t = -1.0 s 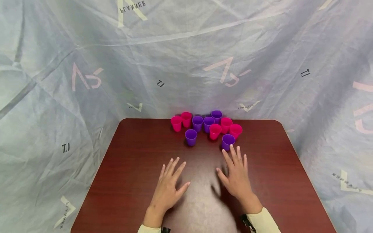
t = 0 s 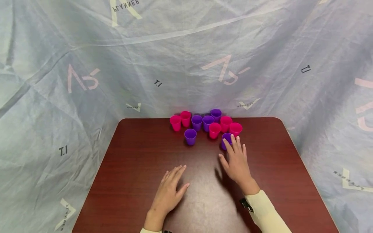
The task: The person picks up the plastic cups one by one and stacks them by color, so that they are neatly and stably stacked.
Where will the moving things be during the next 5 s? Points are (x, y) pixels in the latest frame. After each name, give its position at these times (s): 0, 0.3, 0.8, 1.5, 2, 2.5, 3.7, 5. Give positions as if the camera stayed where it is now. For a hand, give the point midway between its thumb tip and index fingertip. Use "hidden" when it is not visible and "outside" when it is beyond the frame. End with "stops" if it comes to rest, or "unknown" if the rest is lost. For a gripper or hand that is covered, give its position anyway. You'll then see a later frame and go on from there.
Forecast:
purple plastic cup: (227, 140) (227, 140) (227, 140) (227, 140) (225, 141) (223, 143) (205, 164) (197, 169)
left hand: (188, 175) (188, 175) (188, 178) (187, 181) (187, 184) (186, 185) (192, 182) (195, 174)
right hand: (223, 148) (224, 145) (223, 142) (222, 141) (224, 141) (222, 143) (203, 161) (193, 168)

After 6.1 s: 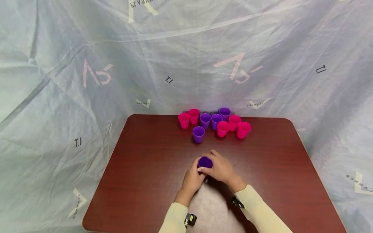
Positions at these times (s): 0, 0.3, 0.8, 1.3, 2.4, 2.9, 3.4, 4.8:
purple plastic cup: (205, 165) (203, 166) (201, 168) (198, 167) stops
right hand: (201, 164) (205, 155) (204, 151) (201, 146) (196, 138) (194, 136) (194, 136) (197, 136)

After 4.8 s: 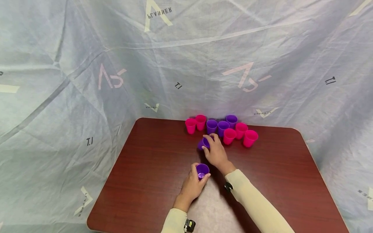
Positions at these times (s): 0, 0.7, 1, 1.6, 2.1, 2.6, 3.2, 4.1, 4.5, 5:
purple plastic cup: (205, 144) (204, 151) (204, 155) (205, 160) (204, 164) (203, 165) (202, 168) stops
right hand: (204, 141) (205, 142) (205, 145) (204, 151) (201, 158) (199, 164) (197, 167) (197, 171) (197, 172) (199, 166)

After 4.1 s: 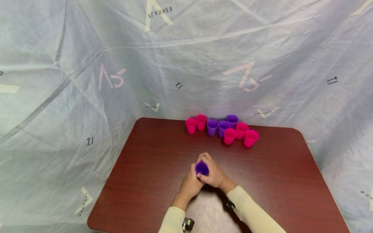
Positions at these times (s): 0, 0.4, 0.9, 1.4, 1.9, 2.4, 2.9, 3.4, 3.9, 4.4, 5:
right hand: (198, 171) (198, 172) (200, 166) (202, 157) (207, 148) (210, 143) (212, 135) (213, 130) (209, 126) stops

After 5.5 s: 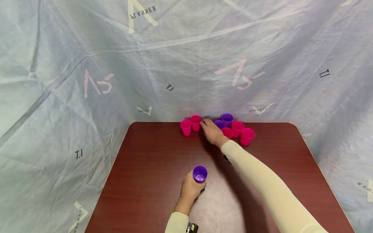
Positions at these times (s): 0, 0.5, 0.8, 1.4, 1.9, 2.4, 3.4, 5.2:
purple plastic cup: (206, 127) (205, 131) (204, 133) (203, 135) (201, 138) (201, 142) (201, 158) (199, 176)
right hand: (203, 126) (202, 128) (202, 129) (201, 132) (198, 134) (200, 135) (199, 146) (193, 176)

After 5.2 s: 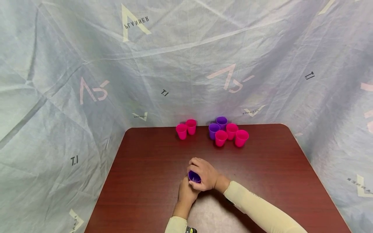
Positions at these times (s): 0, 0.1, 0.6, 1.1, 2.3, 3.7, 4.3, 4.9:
right hand: (189, 178) (189, 178) (190, 177) (189, 176) (191, 168) (205, 137) (209, 130) (208, 132)

